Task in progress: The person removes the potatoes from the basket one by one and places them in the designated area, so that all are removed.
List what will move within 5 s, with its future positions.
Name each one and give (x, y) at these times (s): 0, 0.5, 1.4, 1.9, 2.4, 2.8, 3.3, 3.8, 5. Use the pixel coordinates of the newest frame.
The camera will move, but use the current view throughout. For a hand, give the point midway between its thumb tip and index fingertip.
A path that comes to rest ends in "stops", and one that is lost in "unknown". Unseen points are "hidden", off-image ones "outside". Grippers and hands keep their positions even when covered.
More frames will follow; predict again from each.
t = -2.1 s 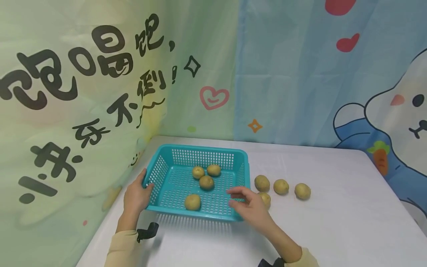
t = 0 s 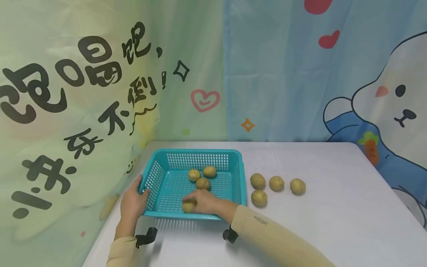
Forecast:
yellow potato: (189, 205) (191, 206) (192, 202) (192, 204) (196, 200) (204, 194) (215, 196) (233, 194) (274, 196)
right hand: (193, 203) (194, 205) (200, 198) (195, 205) (198, 199) (206, 193) (217, 195) (235, 192) (276, 192)

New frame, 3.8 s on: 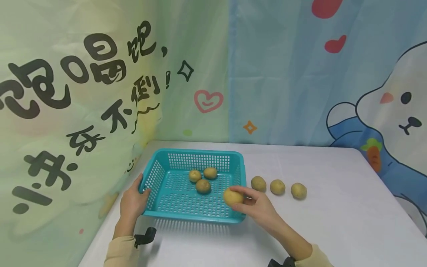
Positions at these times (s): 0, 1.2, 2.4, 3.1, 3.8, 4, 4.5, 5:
yellow potato: (234, 197) (274, 200) (279, 205) stops
right hand: (236, 194) (276, 195) (281, 202) (289, 189) (246, 174) (238, 174) (224, 165) (217, 161)

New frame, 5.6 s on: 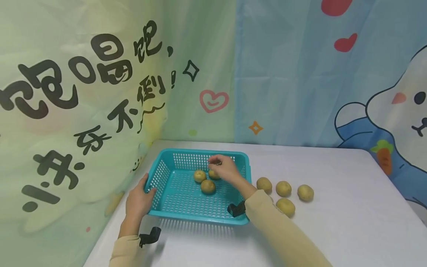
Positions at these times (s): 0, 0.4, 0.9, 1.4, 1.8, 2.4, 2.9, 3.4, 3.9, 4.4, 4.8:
brownish potato: (208, 187) (208, 187) (209, 191) (209, 193) (209, 192) (209, 177) (211, 180) (224, 186) (238, 186) (261, 193) (280, 202)
right hand: (214, 163) (213, 176) (212, 188) (213, 192) (212, 192) (209, 178) (212, 180) (224, 186) (239, 183) (260, 189) (279, 198)

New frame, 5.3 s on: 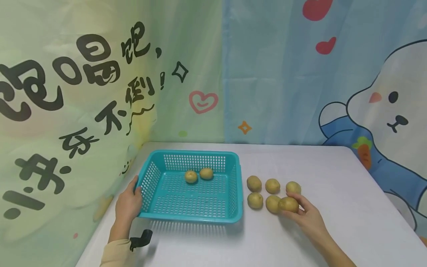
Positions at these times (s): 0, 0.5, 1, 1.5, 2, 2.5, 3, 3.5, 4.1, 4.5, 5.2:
brownish potato: (288, 205) (296, 210) stops
right hand: (287, 200) (296, 204) (296, 205) (298, 204) (305, 202) (306, 195) (267, 190) (240, 185) (222, 182) (213, 179) (211, 159)

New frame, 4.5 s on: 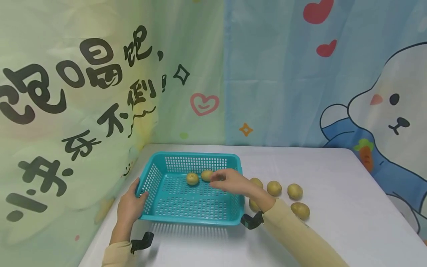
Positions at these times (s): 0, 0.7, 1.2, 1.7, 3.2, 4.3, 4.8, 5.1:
yellow potato: (207, 176) (207, 176) (207, 176) (207, 175) (206, 186) (203, 183) (210, 175) (222, 176)
right hand: (215, 181) (212, 161) (210, 165) (208, 171) (207, 187) (205, 182) (211, 174) (223, 175)

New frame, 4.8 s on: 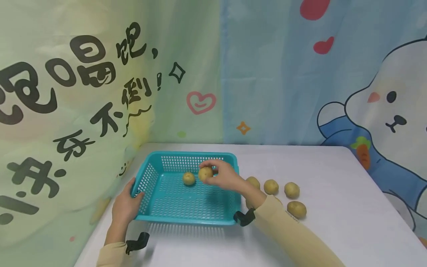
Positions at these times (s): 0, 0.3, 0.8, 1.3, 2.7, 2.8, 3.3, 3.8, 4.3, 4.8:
yellow potato: (206, 174) (217, 176) (248, 187) (261, 216) (262, 227) stops
right hand: (207, 173) (219, 174) (250, 184) (263, 212) (266, 219) (268, 219) (268, 211) (246, 189) (223, 168) (211, 161)

